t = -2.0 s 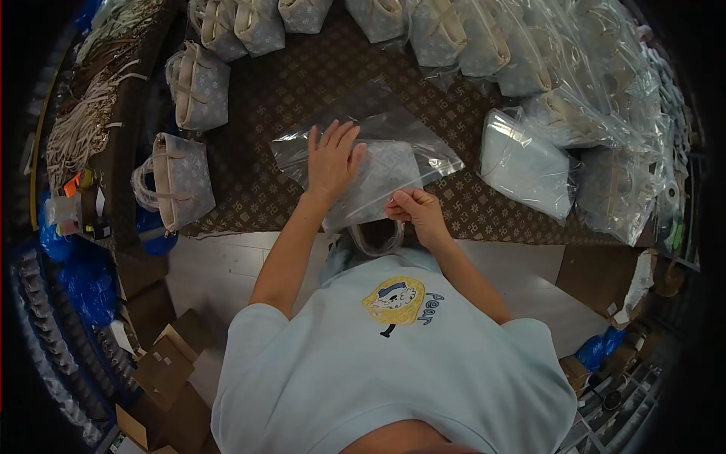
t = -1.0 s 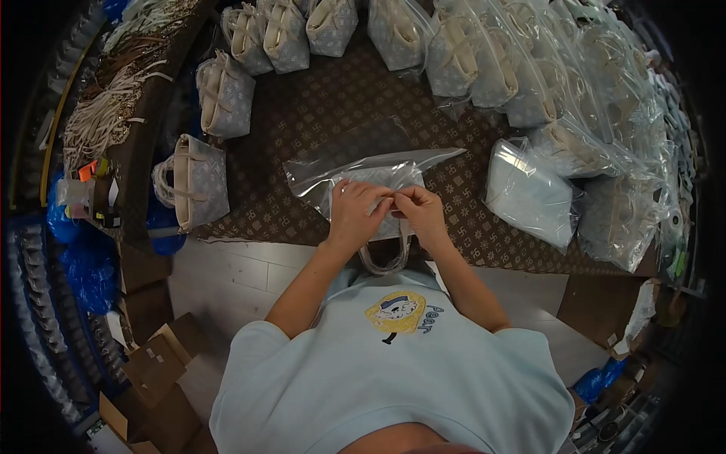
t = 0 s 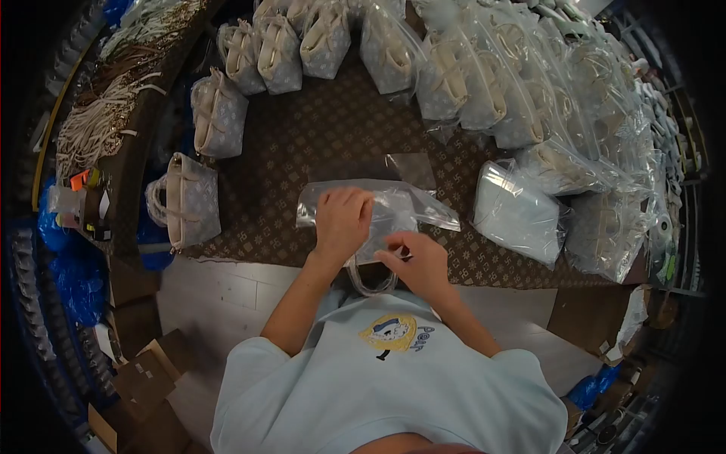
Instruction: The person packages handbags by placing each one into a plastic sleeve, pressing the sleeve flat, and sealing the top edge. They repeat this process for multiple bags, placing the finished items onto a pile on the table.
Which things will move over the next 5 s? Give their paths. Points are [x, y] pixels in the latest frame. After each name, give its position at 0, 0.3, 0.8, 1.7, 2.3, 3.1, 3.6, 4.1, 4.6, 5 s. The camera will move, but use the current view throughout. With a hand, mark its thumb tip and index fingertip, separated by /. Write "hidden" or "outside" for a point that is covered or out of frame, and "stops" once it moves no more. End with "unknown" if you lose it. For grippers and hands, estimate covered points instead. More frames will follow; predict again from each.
grey patterned handbag: [371, 222] [371, 222] [371, 222] [388, 255] [388, 247] [382, 242] [373, 210] [379, 210] [386, 212] [388, 213]
clear plastic zip sleeve: [374, 202] [394, 197] [368, 162] [377, 182] [386, 208] [382, 240] [376, 210] [381, 212] [382, 213] [387, 214]
left hand: [370, 203]/[371, 198] [362, 218]/[362, 215] [303, 167]/[304, 170] [331, 224]/[339, 229] [335, 231]/[335, 229] [291, 252]/[282, 274] [289, 221]/[282, 221] [338, 243]/[346, 217] [371, 252]/[380, 229] [340, 249]/[338, 237]
right hand: [383, 251]/[391, 244] [415, 215]/[414, 211] [439, 161]/[442, 171] [440, 215]/[437, 209] [442, 230]/[442, 220] [473, 208]/[478, 232] [486, 211]/[497, 216] [451, 237]/[447, 215] [451, 205]/[448, 191] [455, 235]/[447, 214]

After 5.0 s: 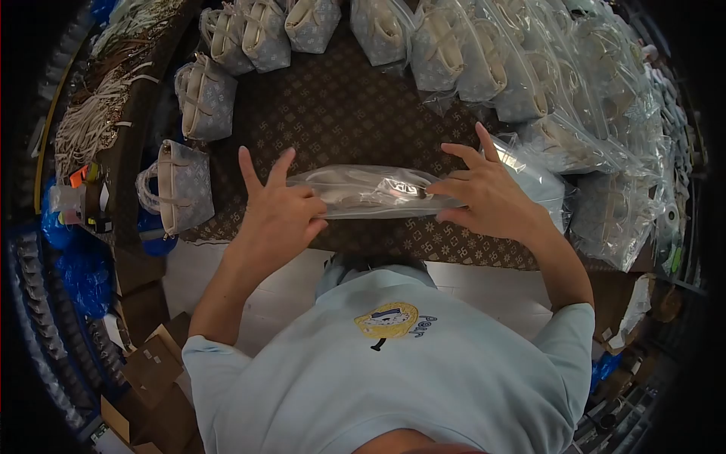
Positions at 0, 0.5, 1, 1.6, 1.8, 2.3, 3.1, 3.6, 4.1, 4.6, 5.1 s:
grey patterned handbag: [370, 191] [358, 188] [360, 182] [376, 179] [366, 179] [351, 175] [395, 186] [545, 249] [628, 278] [632, 255] [632, 255]
clear plastic zip sleeve: [370, 192] [357, 189] [360, 182] [379, 178] [370, 178] [352, 175] [396, 185] [560, 258] [636, 283] [635, 257] [635, 257]
left hand: [321, 230]/[319, 217] [276, 203]/[274, 203] [268, 196]/[266, 197] [296, 176]/[290, 153] [448, 199]/[453, 182] [414, 181]/[409, 182] [314, 205]/[301, 149] [426, 178]/[438, 162] [457, 202]/[453, 193] [299, 195]/[274, 171] [149, 176]/[148, 184]
right hand: [445, 214]/[435, 192] [452, 212]/[450, 199] [473, 198]/[480, 178] [464, 188]/[469, 184] [462, 191]/[469, 187] [464, 188]/[470, 188] [439, 227]/[472, 170] [526, 291]/[538, 285] [615, 284]/[610, 294] [595, 273]/[596, 275] [506, 286]/[504, 282]

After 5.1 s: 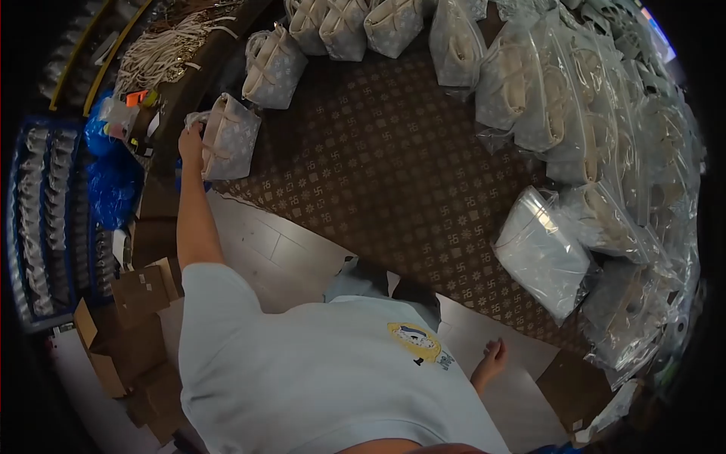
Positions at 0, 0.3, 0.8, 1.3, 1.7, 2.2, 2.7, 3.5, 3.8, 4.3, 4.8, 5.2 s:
grey patterned handbag: [229, 138] [272, 153] [399, 212] [404, 227] [393, 217] stops
clear plastic zip sleeve: hidden hidden hidden [545, 253] [477, 177] [398, 210] [397, 242] [424, 189] [412, 187] [398, 186] [403, 192] [395, 188]
left hand: [199, 120]/[197, 127] [241, 173]/[245, 149] [374, 275]/[380, 277] [396, 220]/[415, 189] [436, 210]/[449, 166] [349, 111]/[354, 100] [364, 222]/[376, 196] [419, 202]/[428, 184] [407, 246]/[418, 215] [390, 226]/[393, 224] [394, 214]/[398, 211] [390, 217]/[391, 213]
right hand: [498, 342]/[498, 337] [438, 216]/[419, 209] [456, 234]/[464, 228] [522, 233]/[524, 239] [411, 215]/[420, 212] [506, 209]/[491, 206] [444, 272]/[433, 270] [431, 243]/[424, 244] [423, 232]/[419, 241] [404, 227]/[402, 232] [407, 226]/[400, 227] [419, 223]/[424, 217]

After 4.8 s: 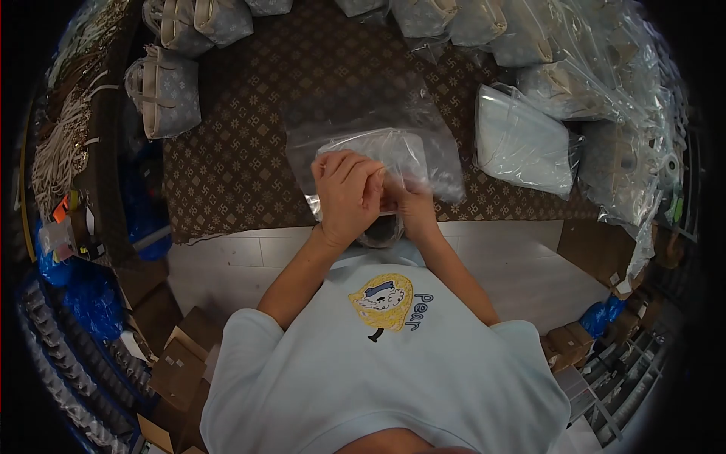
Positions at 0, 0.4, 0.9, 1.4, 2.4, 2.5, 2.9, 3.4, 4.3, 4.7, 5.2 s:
grey patterned handbag: [377, 173] [377, 173] [377, 173] [377, 173] [373, 163] [356, 171] [334, 165] [352, 156] [343, 171] [329, 165] [361, 153]
clear plastic zip sleeve: [372, 145] [366, 146] [360, 122] [362, 101] [347, 171] [317, 178] [301, 170] [349, 162] [344, 194] [335, 172] [389, 152]
left hand: [377, 174]/[380, 169] [374, 180]/[374, 175] [267, 136]/[269, 141] [304, 143]/[310, 137] [261, 193]/[276, 168] [238, 199]/[260, 165] [246, 181]/[250, 152] [285, 207]/[283, 172] [257, 186]/[255, 184] [250, 197]/[246, 196] [239, 188]/[233, 178]
right hand: [391, 177]/[383, 181] [406, 170]/[409, 162] [450, 115]/[460, 120] [437, 130]/[420, 129] [482, 139]/[485, 164] [485, 132]/[496, 162] [485, 138]/[497, 156] [489, 157]/[493, 154] [486, 146]/[489, 146] [485, 144]/[494, 130] [468, 144]/[477, 143]

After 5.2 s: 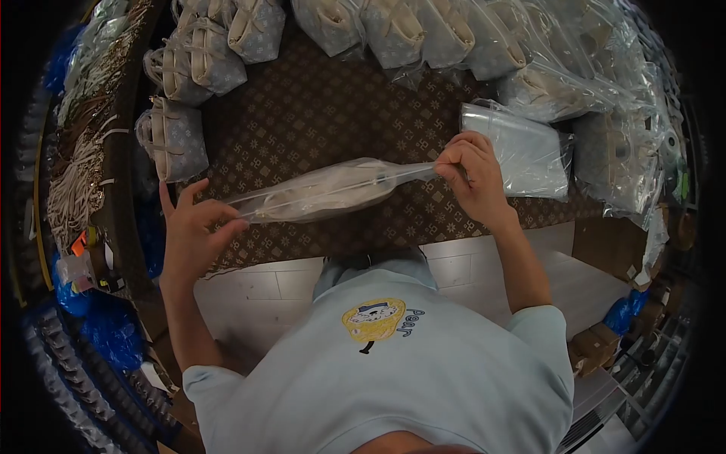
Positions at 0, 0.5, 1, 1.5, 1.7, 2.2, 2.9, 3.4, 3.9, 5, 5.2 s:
grey patterned handbag: [327, 191] [326, 187] [326, 187] [324, 181] [334, 181] [494, 108] [617, 151] [615, 163] stops
clear plastic zip sleeve: [331, 191] [326, 187] [334, 186] [323, 182] [336, 183] [517, 106] [625, 153] [620, 164] stops
grey patterned handbag: [175, 140] [175, 140] [175, 140] [175, 140] [175, 140] [175, 140] [175, 140] [175, 146] [346, 193] [370, 189] [370, 189]
left hand: [241, 226]/[235, 217] [437, 170]/[429, 169] [269, 188]/[267, 189] [209, 192]/[209, 194] [271, 218]/[249, 169] [316, 143]/[301, 103] [196, 171]/[151, 174] [165, 155]/[167, 160] [339, 265]/[338, 262] [365, 192]/[346, 154] [365, 192]/[345, 152]
right hand: [439, 166]/[447, 163] [446, 171]/[453, 165] [451, 162]/[457, 162] [447, 170]/[454, 172] [413, 223]/[434, 144] [536, 163]/[541, 150] [626, 124]/[621, 121] [468, 134]/[453, 131] [381, 178]/[376, 171] [486, 150]/[491, 151] [496, 133]/[499, 138]

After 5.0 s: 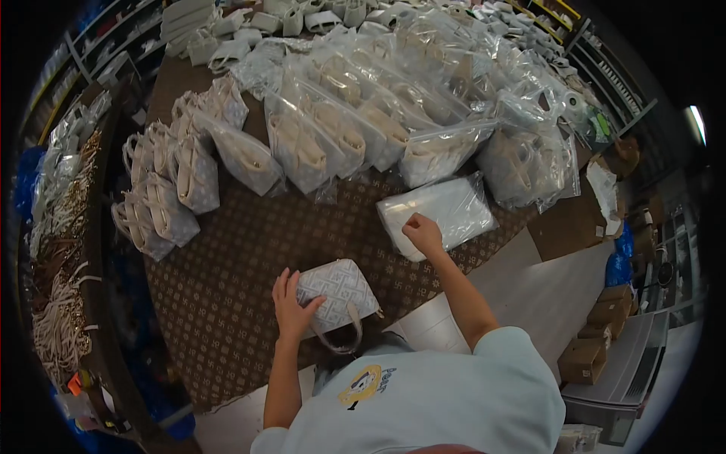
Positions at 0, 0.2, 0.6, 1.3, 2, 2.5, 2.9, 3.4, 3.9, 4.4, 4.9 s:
grey patterned handbag: [336, 295] [336, 295] [336, 295] [336, 295] [336, 295] [336, 295] [336, 295] [336, 295] [336, 295] [336, 295] [301, 319]
clear plastic zip sleeve: [437, 216] [437, 219] [336, 326] [316, 255] [307, 290] [302, 285] [305, 282] [290, 299] [291, 279] [291, 212] [292, 241]
pack of clear plastic sleeves: [438, 217] [438, 220] [429, 232] stops
left hand: [322, 299]/[297, 274] [323, 300]/[296, 273] [295, 283]/[293, 263] [330, 267]/[312, 245] [339, 312]/[328, 296] [327, 315]/[327, 310] [326, 310]/[327, 306] [309, 313]/[309, 309] [253, 326]/[253, 325] [255, 270]/[254, 263] [267, 293]/[278, 288]
right hand: [406, 226]/[411, 224] [406, 210]/[411, 212] [317, 303]/[326, 291] [394, 256]/[387, 261] [336, 292]/[341, 297] [339, 304]/[341, 308] [338, 300]/[335, 306] [335, 313]/[338, 304] [364, 257]/[368, 257] [367, 225]/[358, 223] [361, 261]/[353, 269]

